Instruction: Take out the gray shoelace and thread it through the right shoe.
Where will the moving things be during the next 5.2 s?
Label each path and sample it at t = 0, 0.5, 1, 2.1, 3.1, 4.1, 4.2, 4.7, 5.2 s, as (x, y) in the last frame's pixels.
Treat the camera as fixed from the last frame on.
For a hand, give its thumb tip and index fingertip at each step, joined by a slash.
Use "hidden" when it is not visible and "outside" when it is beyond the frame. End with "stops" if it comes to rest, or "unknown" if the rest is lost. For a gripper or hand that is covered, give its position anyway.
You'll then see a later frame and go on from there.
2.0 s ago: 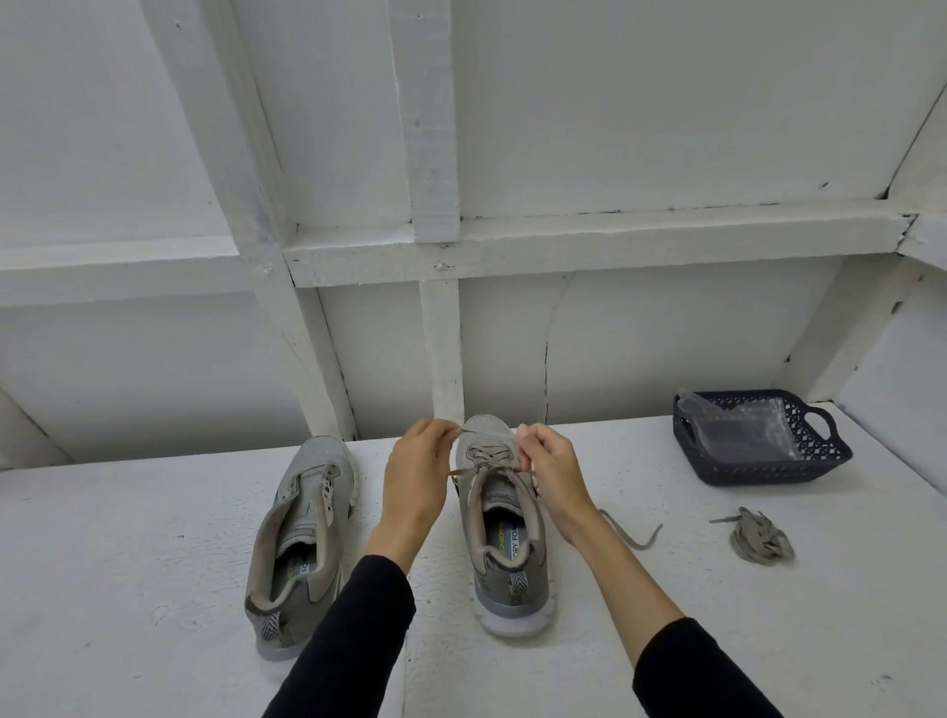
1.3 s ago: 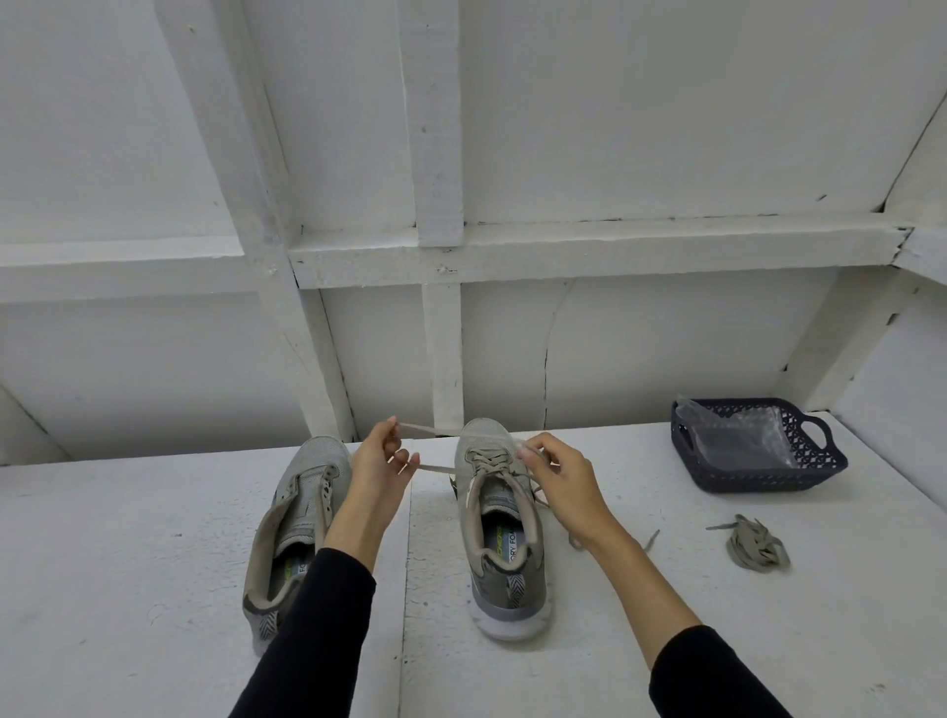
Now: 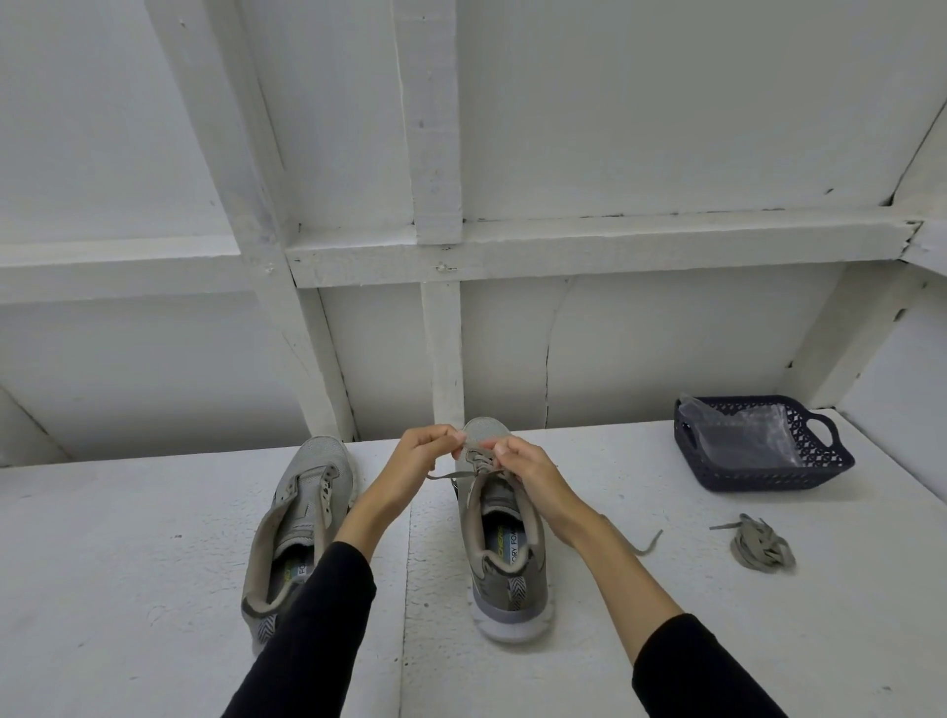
gray shoelace: (484, 463) (490, 460) (489, 461) (492, 462) (514, 476) (519, 472) (520, 473) (509, 470) (528, 472)
left hand: (466, 432)/(454, 458) (425, 413)/(422, 433) (417, 413)/(416, 433) (434, 440)/(429, 436) (481, 468)/(502, 472) (514, 464)/(506, 469) (513, 462)/(503, 469) (495, 464)/(490, 462) (529, 475)/(529, 464)
right hand: (495, 444)/(481, 464) (522, 438)/(512, 424) (513, 440)/(513, 445) (541, 444)/(542, 442) (535, 483)/(524, 492) (539, 487)/(529, 488) (544, 501)/(533, 500) (522, 485)/(519, 484) (546, 494)/(535, 487)

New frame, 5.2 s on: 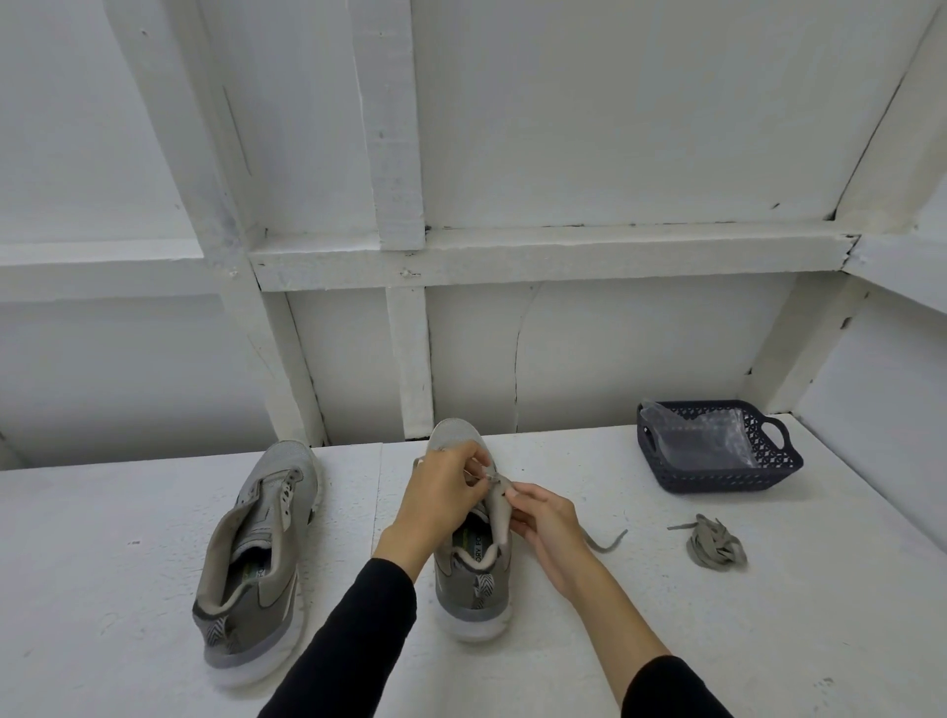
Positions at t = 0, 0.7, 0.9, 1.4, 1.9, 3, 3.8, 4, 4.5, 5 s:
gray shoelace: (488, 474) (485, 481) (485, 481) (472, 476) (463, 469) (483, 478) (517, 511) (506, 504) (477, 474) (459, 467)
left hand: (489, 477)/(489, 466) (476, 474)/(474, 467) (477, 475)/(476, 464) (478, 484)/(464, 461) (452, 483)/(433, 457) (444, 489)/(460, 473) (444, 483)/(450, 473) (446, 486)/(451, 476) (449, 487)/(440, 491) (426, 489)/(434, 492)
right hand: (506, 495)/(496, 488) (495, 490)/(489, 479) (495, 487)/(486, 478) (497, 468)/(489, 475) (496, 480)/(494, 498) (519, 475)/(515, 498) (610, 528)/(613, 525) (599, 542)/(586, 543) (504, 427)/(511, 423) (484, 449)/(480, 440)

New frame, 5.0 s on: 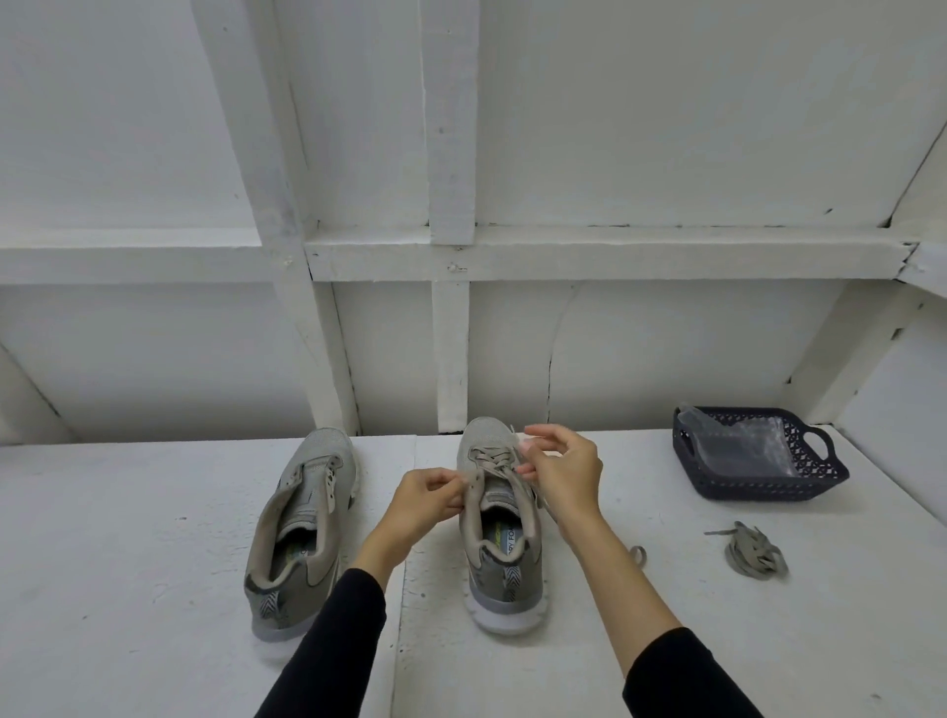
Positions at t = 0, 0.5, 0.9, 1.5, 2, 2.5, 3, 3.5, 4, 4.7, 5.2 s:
gray shoelace: (500, 460) (484, 462) (480, 461) (493, 463) (492, 462) (493, 464) (501, 458) (504, 458) (505, 454) stops
left hand: (465, 481)/(473, 485) (466, 481)/(472, 486) (469, 473)/(479, 479) (409, 437)/(420, 442) (408, 425)/(419, 443) (442, 446)/(440, 483) (472, 460)/(468, 487) (464, 463)/(443, 445) (468, 457)/(447, 444) (468, 453)/(448, 437) (445, 431)/(448, 430)
right hand: (525, 444)/(522, 434) (497, 466)/(491, 474) (495, 471)/(485, 474) (513, 487)/(537, 468) (512, 487)/(536, 475) (513, 490)/(515, 481) (524, 459)/(525, 481) (533, 455)/(520, 470) (502, 481)/(495, 477) (500, 472)/(492, 477) (586, 442)/(581, 435)

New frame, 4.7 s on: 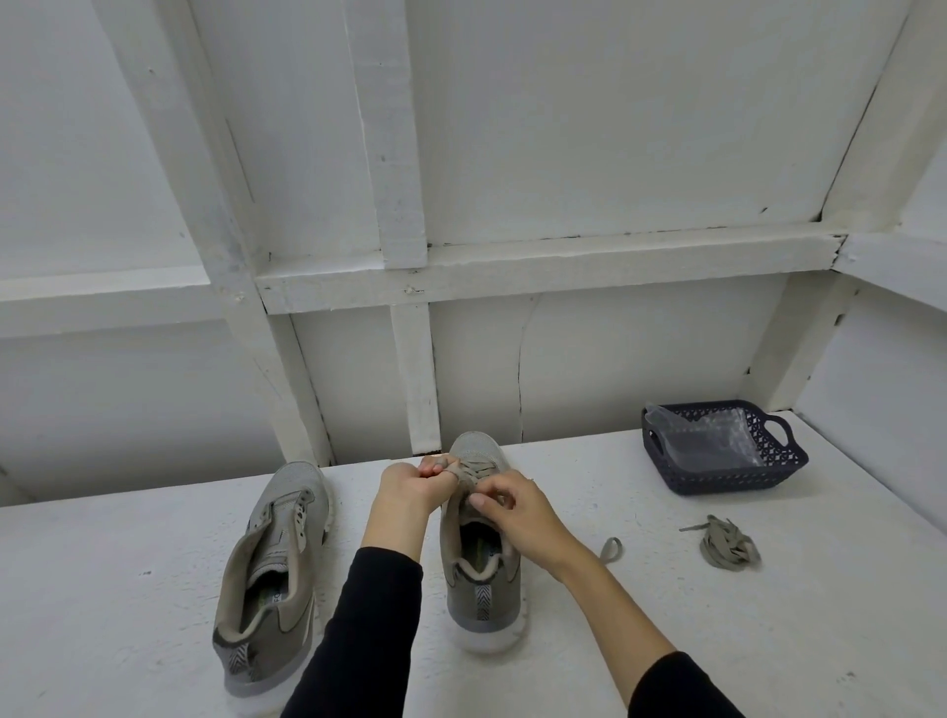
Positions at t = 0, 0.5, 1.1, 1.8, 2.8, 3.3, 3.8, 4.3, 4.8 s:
gray shoelace: (475, 472) (479, 468) (501, 471) (477, 474) (487, 484) (484, 483) (480, 482) (497, 493) (508, 502)
left hand: (439, 475)/(418, 461) (415, 455)/(418, 454) (510, 446)/(518, 440) (448, 425)/(459, 429) (498, 497)/(496, 500) (488, 497)/(468, 466) (469, 489)/(448, 482) (463, 494)/(465, 484) (459, 490)/(462, 486)
right hand: (472, 492)/(465, 498) (556, 453)/(551, 446) (534, 442)/(533, 442) (495, 493)/(494, 499) (512, 502)/(506, 505) (531, 473)/(521, 480) (525, 489)/(526, 517) (560, 492)/(562, 515) (588, 573)/(582, 557)

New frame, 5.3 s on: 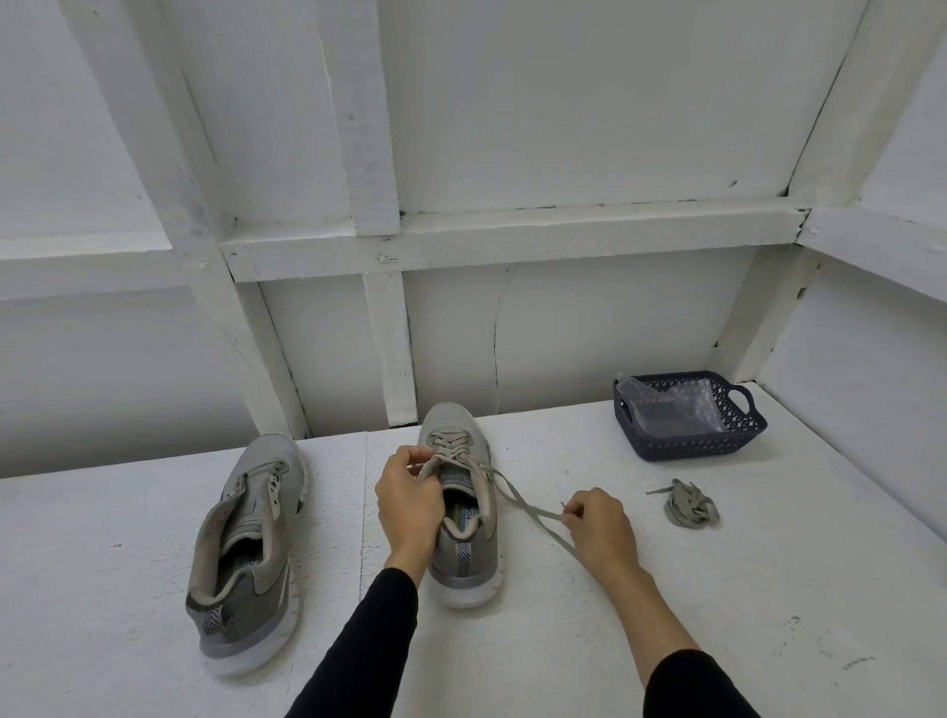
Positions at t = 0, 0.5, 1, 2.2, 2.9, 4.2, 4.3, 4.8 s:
gray shoelace: (488, 471) (460, 452) (447, 448) (445, 446) (449, 449) (447, 460) stops
left hand: (435, 460)/(437, 454) (435, 456)/(433, 459) (432, 474)/(432, 474) (424, 460)/(428, 470) (382, 424)/(399, 447) (430, 464)/(419, 482) (421, 461)/(417, 469) (429, 449)/(438, 444)
right hand: (570, 514)/(566, 521) (492, 444)/(487, 442) (459, 458)/(454, 460) (442, 465)/(455, 447) (461, 473)/(490, 463) (496, 463)/(486, 469) (492, 459)/(483, 466) (463, 448)/(453, 445)

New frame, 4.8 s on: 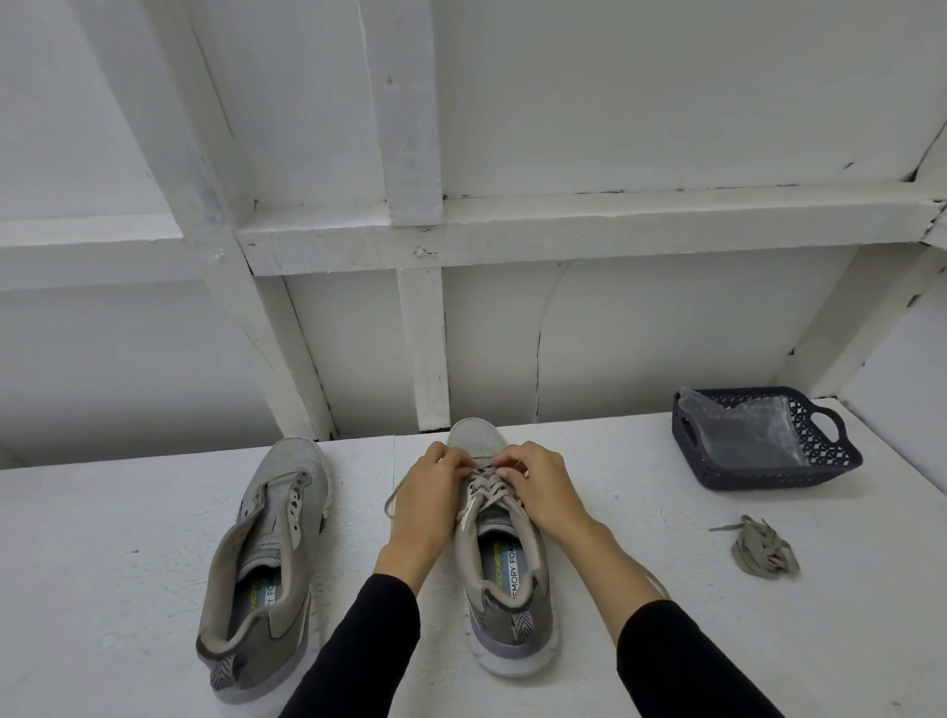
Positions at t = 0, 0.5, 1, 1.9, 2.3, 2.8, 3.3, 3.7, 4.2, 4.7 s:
left hand: (464, 468)/(474, 462) (464, 463)/(468, 461) (466, 455)/(477, 468) (461, 463)/(477, 463) (473, 471)/(480, 473) (479, 469)/(486, 469) (479, 470)/(483, 470) (477, 467)/(478, 473) (472, 460)/(473, 470) (483, 471)/(492, 470)
right hand: (502, 467)/(491, 463) (513, 462)/(499, 466) (517, 458)/(507, 465) (512, 464)/(506, 467) (515, 479)/(502, 470) (514, 476)/(501, 476) (513, 477)/(505, 475) (520, 469)/(514, 473) (527, 465)/(521, 474) (518, 479)/(502, 474)

